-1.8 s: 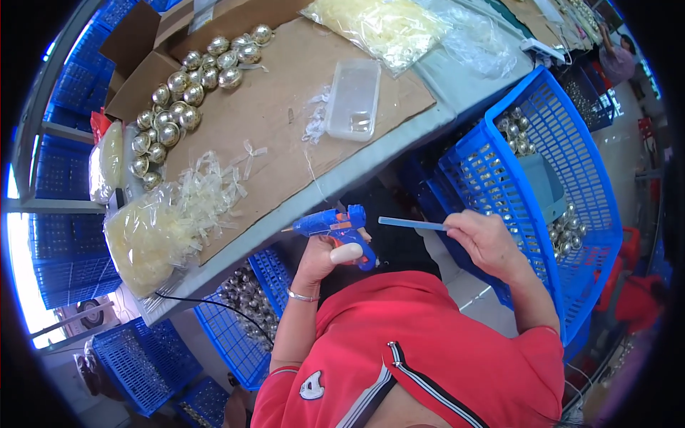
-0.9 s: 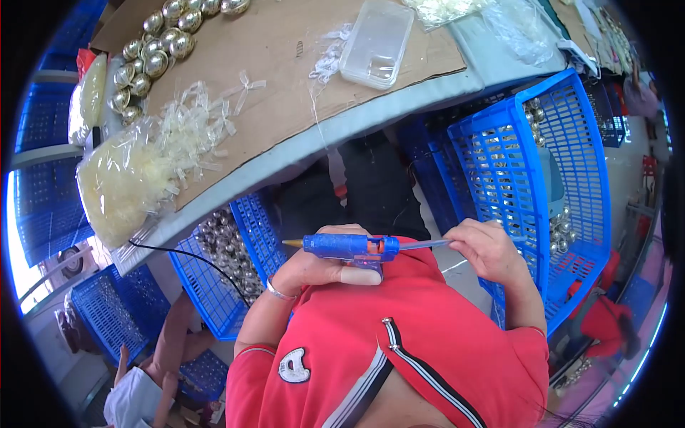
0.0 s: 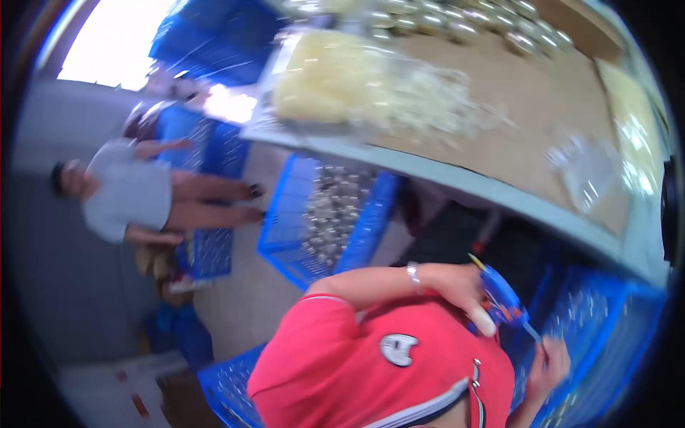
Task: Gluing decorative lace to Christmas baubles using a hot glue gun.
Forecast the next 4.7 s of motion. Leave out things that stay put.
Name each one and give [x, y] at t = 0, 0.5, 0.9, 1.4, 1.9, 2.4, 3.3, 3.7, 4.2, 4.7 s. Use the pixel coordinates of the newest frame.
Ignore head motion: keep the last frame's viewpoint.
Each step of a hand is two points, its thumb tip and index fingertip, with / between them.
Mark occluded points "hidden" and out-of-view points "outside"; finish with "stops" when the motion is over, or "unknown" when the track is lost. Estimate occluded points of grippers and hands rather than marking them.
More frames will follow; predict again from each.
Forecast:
blue hot glue gun: [503, 297] [475, 280] [480, 287] [478, 284] [480, 285] [485, 293] [486, 289] [490, 279] [533, 242] [597, 247]
long translucent glue stick: [544, 345] [542, 329] [540, 337] [543, 334] [548, 331] [550, 336] [547, 332] [555, 322] [596, 286] [629, 322]
left hand: [488, 332]/[498, 315] [467, 319]/[474, 300] [471, 324]/[477, 303] [470, 322]/[477, 304] [472, 324]/[477, 305] [474, 327]/[478, 308] [476, 326]/[476, 307] [487, 316]/[489, 302] [529, 284]/[540, 264] [497, 181]/[521, 206]
right hand: [541, 343]/[544, 339] [529, 326]/[537, 322] [526, 334]/[533, 328] [526, 332]/[535, 325] [528, 329]/[538, 322] [520, 327]/[529, 321] [516, 321]/[525, 316] [524, 313]/[543, 300] [531, 264]/[533, 227] [569, 261]/[577, 237]

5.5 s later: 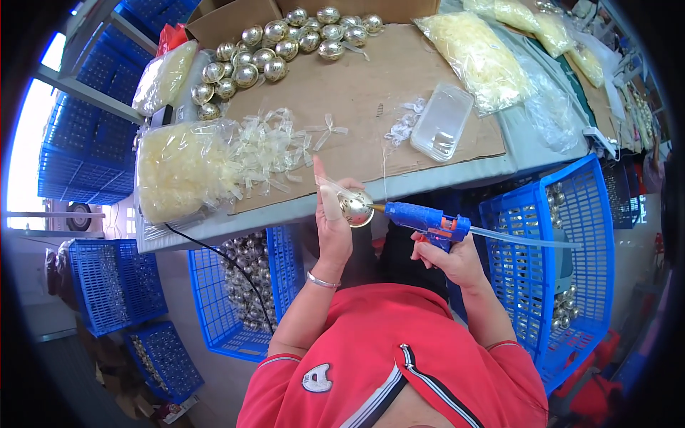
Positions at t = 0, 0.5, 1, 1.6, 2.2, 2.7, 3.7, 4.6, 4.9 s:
blue hot glue gun: [430, 224] [418, 221] [418, 217] [452, 106] [444, 102] stops
long translucent glue stick: [523, 240] [513, 247] [511, 241] [529, 118] [508, 102] hidden hidden hidden hidden
shiny gold bauble: [355, 207] [355, 204] [353, 203] [309, 204] [318, 216] [319, 212] [346, 210] [164, 256] hidden
sheer cream ribbon bow: [329, 129] [329, 129] [329, 129] [329, 129] [329, 129] [339, 138] [351, 206] [164, 245] hidden
left hand: [321, 188]/[313, 161] [326, 199]/[307, 164] [316, 197]/[304, 165] [261, 204]/[257, 177] [279, 211]/[272, 187] [277, 203]/[282, 176] [339, 189]/[319, 160] [146, 249]/[150, 220] [175, 292]/[177, 286]
right hand: [418, 246]/[415, 234] [406, 240]/[408, 235] [406, 236]/[407, 229] [455, 129]/[457, 131] [342, 106]/[346, 105] [356, 139]/[357, 134] [371, 207]/[366, 202] [375, 198]/[372, 179] [379, 212]/[377, 195]

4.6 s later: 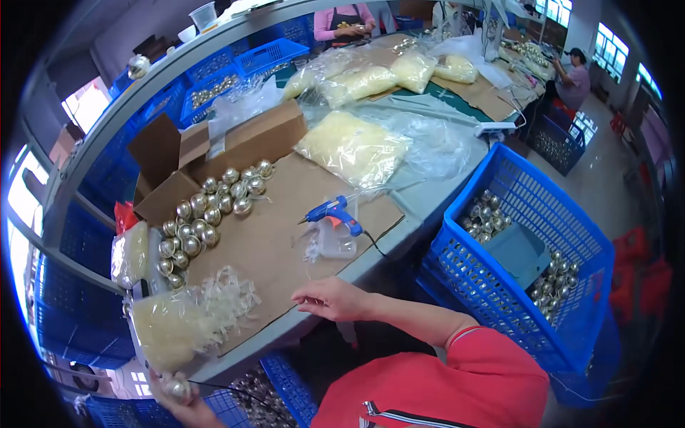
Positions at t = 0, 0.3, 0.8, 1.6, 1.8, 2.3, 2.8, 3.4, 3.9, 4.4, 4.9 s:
shiny gold bauble: [210, 235] [210, 235] [210, 235] [236, 244] [268, 286] [301, 314] [317, 326] [316, 326] [309, 323] [314, 326] [317, 322]
left hand: [162, 385]/[159, 365] [200, 426]/[200, 421] [169, 298]/[166, 287] [225, 231]/[230, 229] [249, 270]/[260, 268] [282, 307]/[293, 299] [296, 321]/[309, 312] [308, 324]/[309, 314] [322, 327]/[323, 310] [317, 324]/[304, 304] [311, 312]/[285, 296]
right hand: [306, 309]/[298, 297] [317, 316]/[310, 306] [317, 319]/[313, 313] [326, 298]/[320, 279] [312, 290]/[304, 271] [319, 277]/[315, 279] [308, 296]/[307, 295] [317, 295]/[316, 293] [328, 317]/[325, 310] [324, 307]/[325, 301] [324, 313]/[322, 311]

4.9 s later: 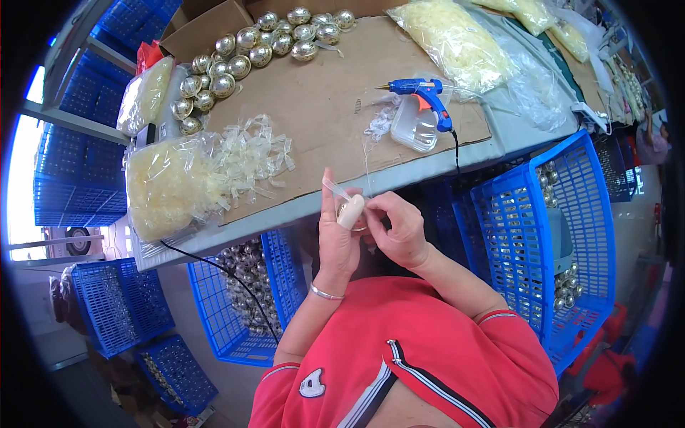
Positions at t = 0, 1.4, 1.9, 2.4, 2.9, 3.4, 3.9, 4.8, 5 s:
blue hot glue gun: [421, 91] [391, 198] [382, 202] [398, 172] [410, 90] [416, 93] stops
long translucent glue stick: hidden [502, 204] [491, 205] [494, 169] hidden hidden hidden hidden hidden
shiny gold bauble: [353, 215] [316, 205] [323, 205] [310, 206] [304, 229] [305, 239] [301, 229] [355, 197] [362, 199]
sheer cream ribbon bow: hidden hidden hidden hidden hidden [287, 147] [314, 138] [363, 191] [367, 191]
left hand: [353, 202]/[323, 172] [275, 201]/[283, 167] [282, 201]/[287, 167] [265, 207]/[271, 174] [262, 230]/[272, 199] [266, 238]/[270, 210] [261, 228]/[265, 199] [347, 186]/[326, 155] [352, 186]/[328, 157]
right hand: [369, 208]/[370, 205] [382, 223]/[388, 221] [375, 227]/[383, 223] [394, 203]/[395, 184] [419, 101]/[423, 91] [304, 144]/[299, 138] [331, 135]/[325, 132] [373, 185]/[372, 182] [375, 187]/[377, 175]

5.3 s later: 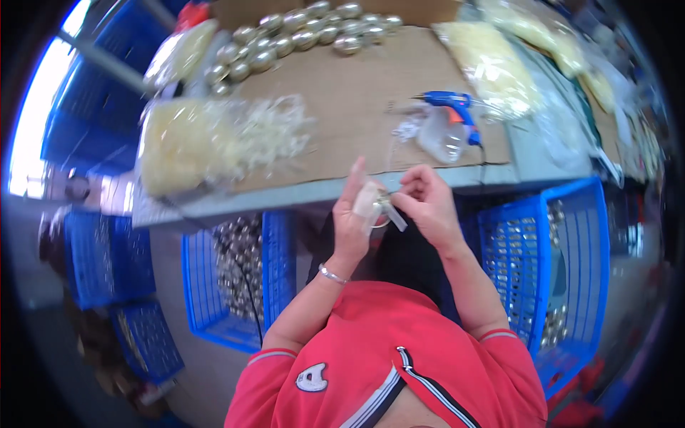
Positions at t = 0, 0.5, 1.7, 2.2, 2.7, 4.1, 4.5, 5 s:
shiny gold bauble: [376, 208] [261, 259] hidden hidden hidden hidden hidden hidden
sheer cream ribbon bow: [383, 202] [256, 254] hidden hidden hidden hidden hidden hidden
left hand: [368, 191]/[359, 160] [245, 252]/[253, 246] [377, 226]/[386, 232] [376, 214]/[389, 234] [392, 211]/[401, 229] [392, 219]/[398, 240] [384, 219]/[393, 241] [375, 222]/[387, 243]
right hand: [396, 195]/[403, 183] [446, 210]/[448, 203] [546, 213]/[545, 216] [524, 225]/[530, 223] [525, 224]/[529, 223] [525, 227]/[526, 224] [526, 224]/[528, 221] [525, 223]/[528, 217]

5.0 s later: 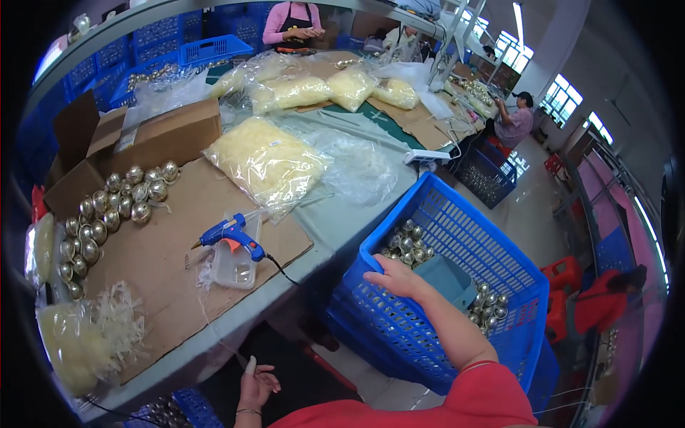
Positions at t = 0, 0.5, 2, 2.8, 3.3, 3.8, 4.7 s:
left hand: [248, 359]/[270, 370] [247, 363]/[266, 374] [255, 375]/[275, 383] [256, 366]/[279, 374] [261, 374]/[286, 375] [80, 274]/[75, 256] [69, 244]/[59, 226]
right hand: [366, 277]/[369, 268] [370, 272]/[372, 265] [371, 273]/[373, 264] [394, 269]/[396, 267] [389, 260]/[385, 269] [397, 247]/[398, 245] [401, 271]/[403, 275]

